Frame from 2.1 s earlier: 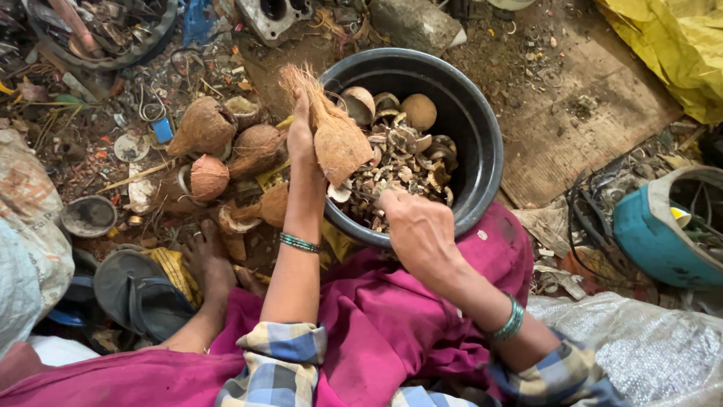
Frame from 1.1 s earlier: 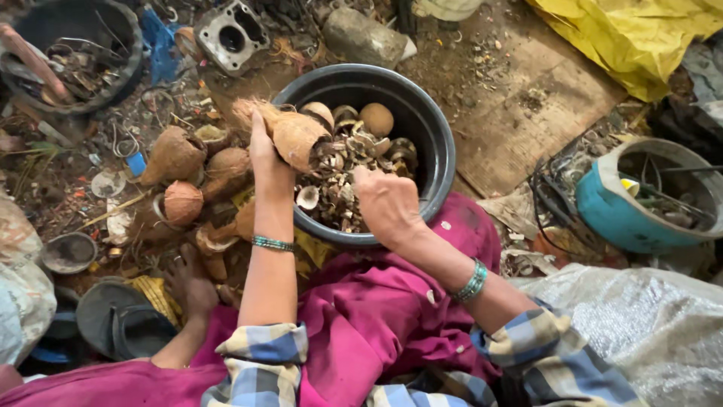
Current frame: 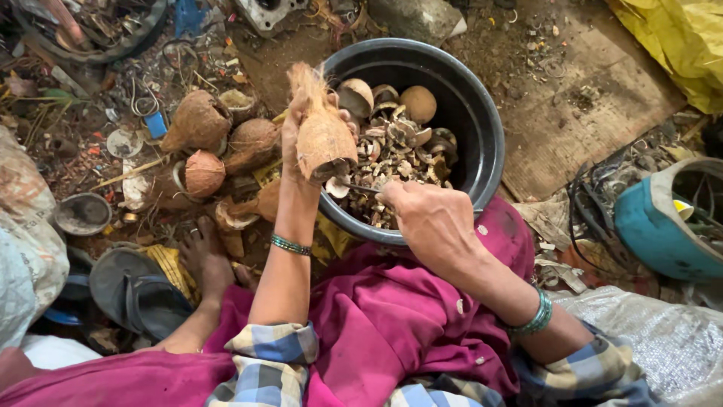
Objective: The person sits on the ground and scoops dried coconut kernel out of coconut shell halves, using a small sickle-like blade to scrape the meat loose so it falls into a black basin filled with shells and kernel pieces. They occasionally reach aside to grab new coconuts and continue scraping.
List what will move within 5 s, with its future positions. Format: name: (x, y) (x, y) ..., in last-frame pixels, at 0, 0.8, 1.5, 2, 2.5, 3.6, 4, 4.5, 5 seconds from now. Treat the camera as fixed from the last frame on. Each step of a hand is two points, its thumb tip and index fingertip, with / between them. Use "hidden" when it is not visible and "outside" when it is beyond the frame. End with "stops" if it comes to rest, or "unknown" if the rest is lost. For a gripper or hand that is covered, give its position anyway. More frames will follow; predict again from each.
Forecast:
coconut shell with fibrous husk tuft: (323, 137) (336, 143) (332, 127) (331, 133) (335, 134) (334, 131) (351, 145) (342, 124) (346, 127)
small curved metal blade: (365, 189) (367, 182) (368, 177) (363, 185) (361, 183) (364, 183) (365, 175) (366, 167) (373, 171)
left hand: (300, 94)/(330, 101) (315, 93)/(346, 105) (290, 92)/(326, 90) (294, 89)/(330, 96) (301, 91)/(334, 96) (296, 88)/(335, 93) (322, 91)/(351, 98) (292, 84)/(317, 81) (305, 80)/(326, 88)
right hand: (399, 200)/(389, 196) (388, 194)/(389, 193) (389, 195)/(385, 194) (392, 196)/(384, 192) (388, 194)/(387, 190) (385, 197)/(381, 194) (381, 198)/(382, 199) (385, 184)/(383, 186) (381, 179)/(385, 182)

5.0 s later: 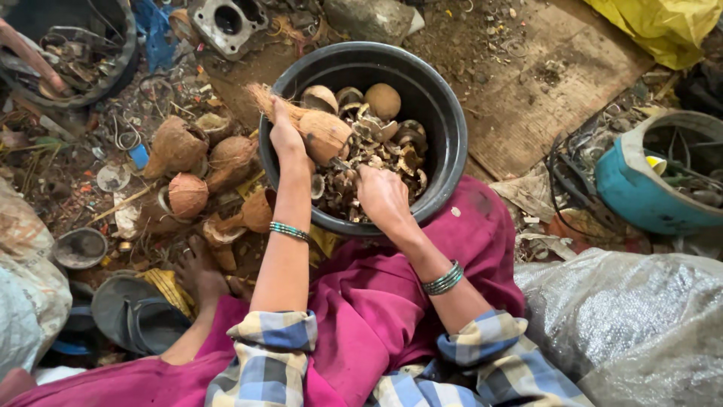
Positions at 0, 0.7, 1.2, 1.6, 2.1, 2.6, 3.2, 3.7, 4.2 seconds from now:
coconut shell with fibrous husk tuft: (319, 131) (312, 127) (293, 125) (299, 130) (316, 135) (320, 129) (304, 127) (309, 131) (328, 138)
small curved metal blade: (349, 168) (366, 164) (359, 167) (326, 176) hidden hidden (373, 160) (344, 175) hidden
left hand: (271, 91)/(294, 96) (258, 96)/(285, 90) (253, 99)/(293, 94) (263, 98)/(299, 100) (283, 103)/(302, 99) (277, 92)/(281, 93) (257, 101)/(279, 86) (275, 97)/(301, 92) (296, 96)/(311, 92)
right hand: (357, 174)/(362, 178) (384, 174)/(384, 173) (390, 183)/(388, 182) (354, 186)/(354, 185) (356, 186)/(354, 186) (359, 175)/(357, 177) (396, 175)/(397, 174) (367, 185)/(370, 187) (367, 192)/(365, 191)

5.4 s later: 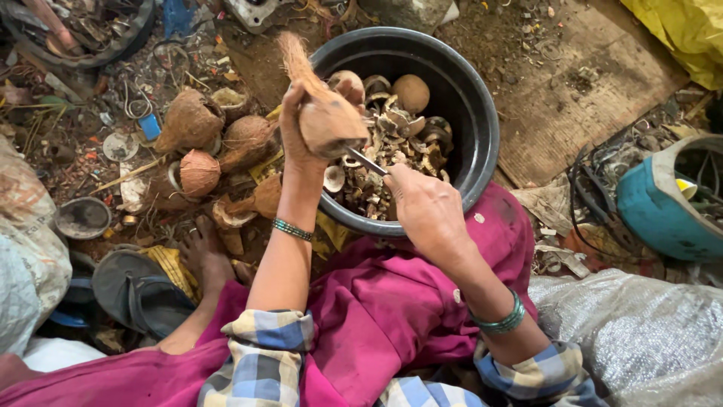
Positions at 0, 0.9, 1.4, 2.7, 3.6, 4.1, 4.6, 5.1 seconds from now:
coconut shell with fibrous husk tuft: (329, 119) (321, 125) (326, 128) (341, 117) (326, 128) (331, 131) (342, 125) (327, 131)
small curved metal blade: (369, 164) (348, 176) (350, 175) hidden (357, 179) (351, 177) (362, 164) (351, 175)
left hand: (300, 86)/(331, 75) (282, 82)/(320, 94) (287, 81)/(325, 94) (332, 83)/(327, 74) (295, 81)/(325, 97) (306, 77)/(334, 88) (320, 75)/(331, 67) (293, 83)/(325, 97)
right hand: (390, 182)/(395, 182) (377, 187)/(375, 183) (379, 182)/(382, 183) (374, 186)/(374, 179) (376, 193)/(388, 199) (380, 189)/(378, 187) (382, 178)/(381, 180) (368, 187)/(377, 191)

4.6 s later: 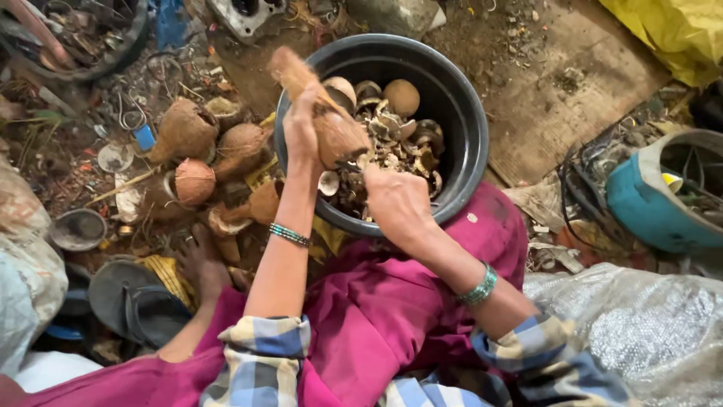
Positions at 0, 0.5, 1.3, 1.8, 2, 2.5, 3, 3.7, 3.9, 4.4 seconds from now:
coconut shell with fibrous husk tuft: (334, 130) (319, 136) (339, 136) (316, 128) (312, 129) (328, 134) (332, 136) (322, 125) (326, 126) (335, 119)
small curved metal blade: (355, 167) (344, 178) (367, 170) (380, 166) (380, 175) (350, 179) (344, 178) (381, 171) (394, 176) (391, 107)
left hand: (311, 82)/(322, 73) (285, 90)/(317, 103) (326, 90)/(332, 83) (275, 92)/(298, 90) (276, 89)/(309, 91) (301, 87)/(325, 90) (314, 86)/(330, 84) (284, 86)/(310, 85) (287, 87)/(314, 83) (303, 94)/(320, 86)
right hand: (375, 180)/(374, 183) (361, 189)/(370, 193) (377, 190)/(374, 189) (406, 180)/(401, 180) (403, 189)/(406, 191) (384, 190)/(381, 188) (374, 188)/(375, 187) (404, 187)/(403, 179) (407, 187)/(405, 175) (382, 130)/(394, 102)

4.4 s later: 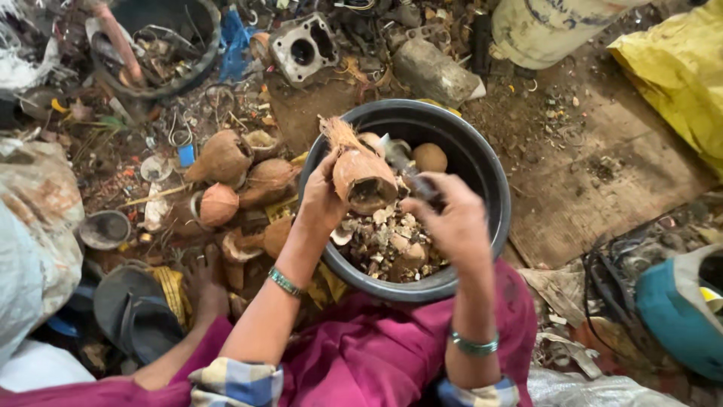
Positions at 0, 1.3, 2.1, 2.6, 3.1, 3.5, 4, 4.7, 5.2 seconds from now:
coconut shell with fibrous husk tuft: (361, 174) (327, 186) (329, 194) (335, 180) (328, 162) (316, 174) (344, 185) (331, 172) (322, 180)
small curved metal blade: (415, 179) (389, 213) (340, 236) (359, 222) (364, 200) (369, 224) (368, 231) (381, 212) (357, 226)
left hand: (335, 147)/(353, 142) (296, 151)/(346, 154) (319, 165)/(344, 165) (311, 152)/(335, 152) (303, 140)/(322, 138) (300, 142)/(339, 137) (334, 161)/(359, 163) (313, 151)/(316, 139) (305, 145)/(336, 147)
right hand: (402, 199)/(419, 174) (408, 238)/(399, 214) (364, 264)/(362, 239) (377, 243)/(373, 225) (375, 216)/(375, 217) (394, 243)/(386, 229) (386, 252)/(380, 246) (397, 231)/(399, 232) (380, 247)/(381, 248)

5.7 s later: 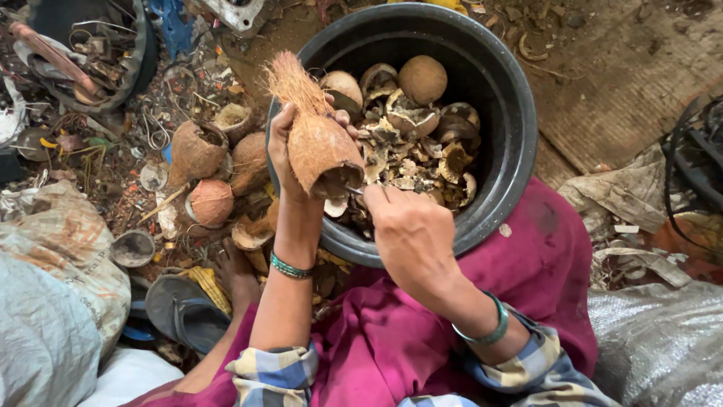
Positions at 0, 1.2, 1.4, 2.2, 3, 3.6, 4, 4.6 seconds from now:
coconut shell with fibrous husk tuft: (321, 147) (290, 134) (294, 139) (324, 134) (329, 150) (325, 138) (299, 141) (308, 162)
small curved metal blade: (355, 190) (361, 180) (352, 190) (354, 172) (360, 193) (360, 169) (351, 171) (345, 209)
left hand: (288, 108)/(327, 103) (250, 103)/(285, 88) (253, 103)/(291, 91) (276, 107)/(322, 101) (306, 107)/(335, 105) (280, 104)/(321, 95) (258, 114)/(287, 98) (274, 114)/(314, 117)
right hand: (384, 209)/(378, 206) (396, 195)/(399, 195) (387, 204)/(385, 204) (382, 183)/(374, 180) (388, 213)/(378, 194) (390, 193)/(374, 164) (396, 195)/(378, 169) (352, 220)/(365, 220)

